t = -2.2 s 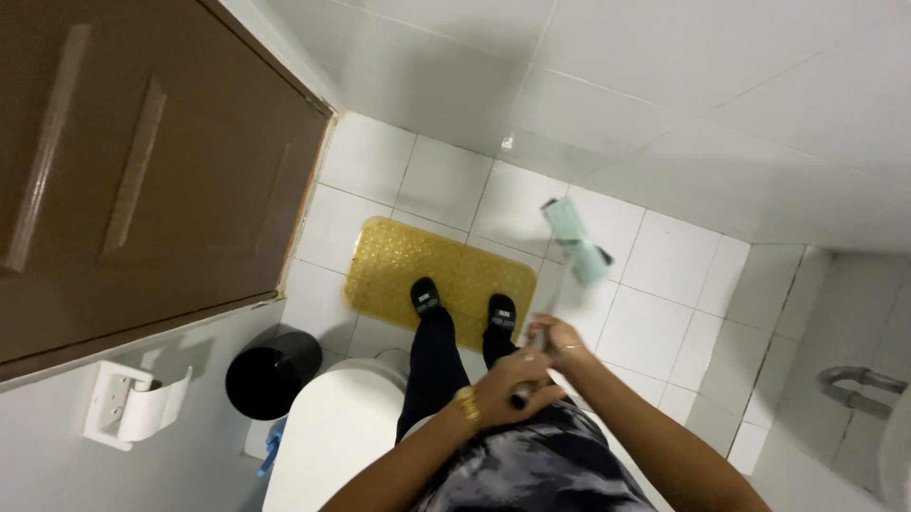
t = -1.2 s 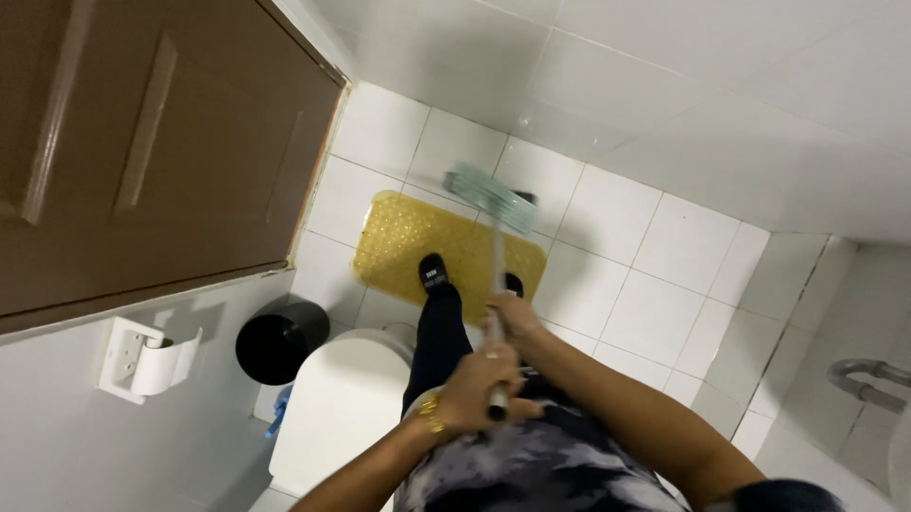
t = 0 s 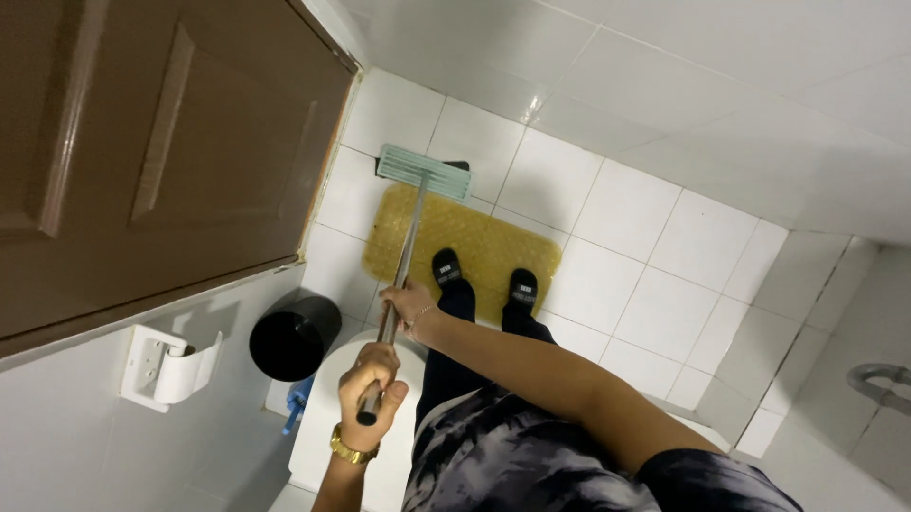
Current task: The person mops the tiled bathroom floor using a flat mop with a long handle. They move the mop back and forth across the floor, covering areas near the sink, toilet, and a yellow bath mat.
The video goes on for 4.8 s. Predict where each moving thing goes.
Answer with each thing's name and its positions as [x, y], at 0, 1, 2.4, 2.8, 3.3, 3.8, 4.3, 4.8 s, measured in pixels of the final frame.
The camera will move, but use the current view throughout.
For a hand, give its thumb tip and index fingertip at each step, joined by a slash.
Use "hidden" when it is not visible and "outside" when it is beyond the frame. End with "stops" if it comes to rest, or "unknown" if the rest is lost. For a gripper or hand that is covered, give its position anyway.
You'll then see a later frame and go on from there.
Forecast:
long-handled flat mop with mint-green head: [410, 242] [730, 301] [761, 298] [700, 292] [618, 283] [781, 339] [644, 369] [554, 362]
left hand: [402, 387]/[382, 392] [715, 403]/[690, 386] [663, 328]/[681, 313] [576, 332]/[577, 309] [501, 315]/[503, 297] [687, 338]/[683, 354] [512, 244]/[510, 238] [414, 203]/[411, 194]
right hand: [381, 294]/[390, 289] [669, 313]/[666, 321] [694, 298]/[691, 294] [588, 293]/[586, 295] [520, 280]/[510, 282] [680, 326]/[677, 343] [549, 413]/[553, 416] [434, 408]/[444, 411]

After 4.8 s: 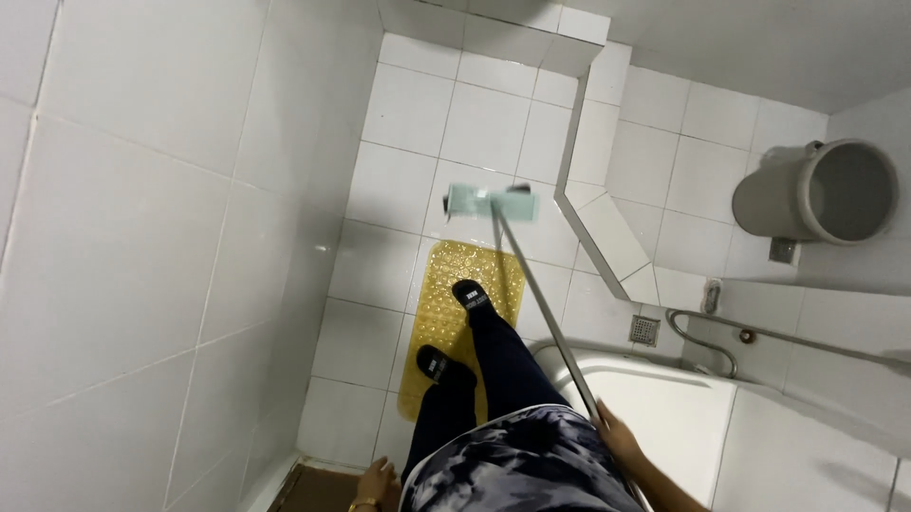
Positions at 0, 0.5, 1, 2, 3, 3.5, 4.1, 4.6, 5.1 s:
long-handled flat mop with mint-green head: [532, 284] [563, 154] [538, 294] [500, 225] [543, 341] [463, 182] [552, 170] [548, 311] [571, 346]
left hand: [394, 458]/[390, 452] [400, 390]/[395, 381] [388, 423]/[384, 417] [386, 429]/[383, 419] [380, 447]/[377, 436] [392, 451]/[387, 442] [378, 443]/[375, 435] [382, 450]/[380, 442] [386, 445]/[384, 436]
right hand: [590, 413]/[595, 393] [586, 229]/[582, 234] [603, 435]/[609, 413] [554, 312]/[560, 297] [593, 443]/[603, 425] [497, 249]/[503, 243] [573, 239]/[583, 234] [599, 412]/[603, 400] [609, 445]/[609, 434]

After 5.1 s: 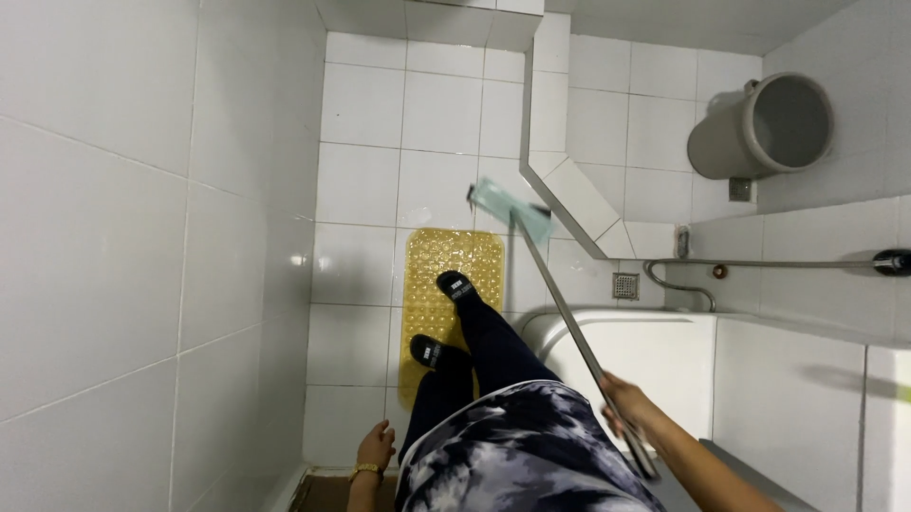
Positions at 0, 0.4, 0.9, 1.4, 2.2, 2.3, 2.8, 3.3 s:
long-handled flat mop with mint-green head: [555, 294] [567, 317] [573, 312] [574, 316] [547, 297] [548, 294] [609, 296] [640, 264]
left hand: [391, 424]/[388, 417] [388, 416]/[387, 408] [391, 415]/[390, 408] [393, 420]/[393, 413] [384, 418]/[386, 412] [386, 414]/[388, 407] [409, 363]/[409, 361] [427, 285]/[423, 283]
right hand: [604, 379]/[604, 371] [623, 404]/[620, 402] [619, 396]/[608, 400] [615, 395]/[610, 416] [590, 354]/[592, 369] [599, 362]/[598, 376] [670, 358]/[674, 380] [767, 380]/[728, 347]

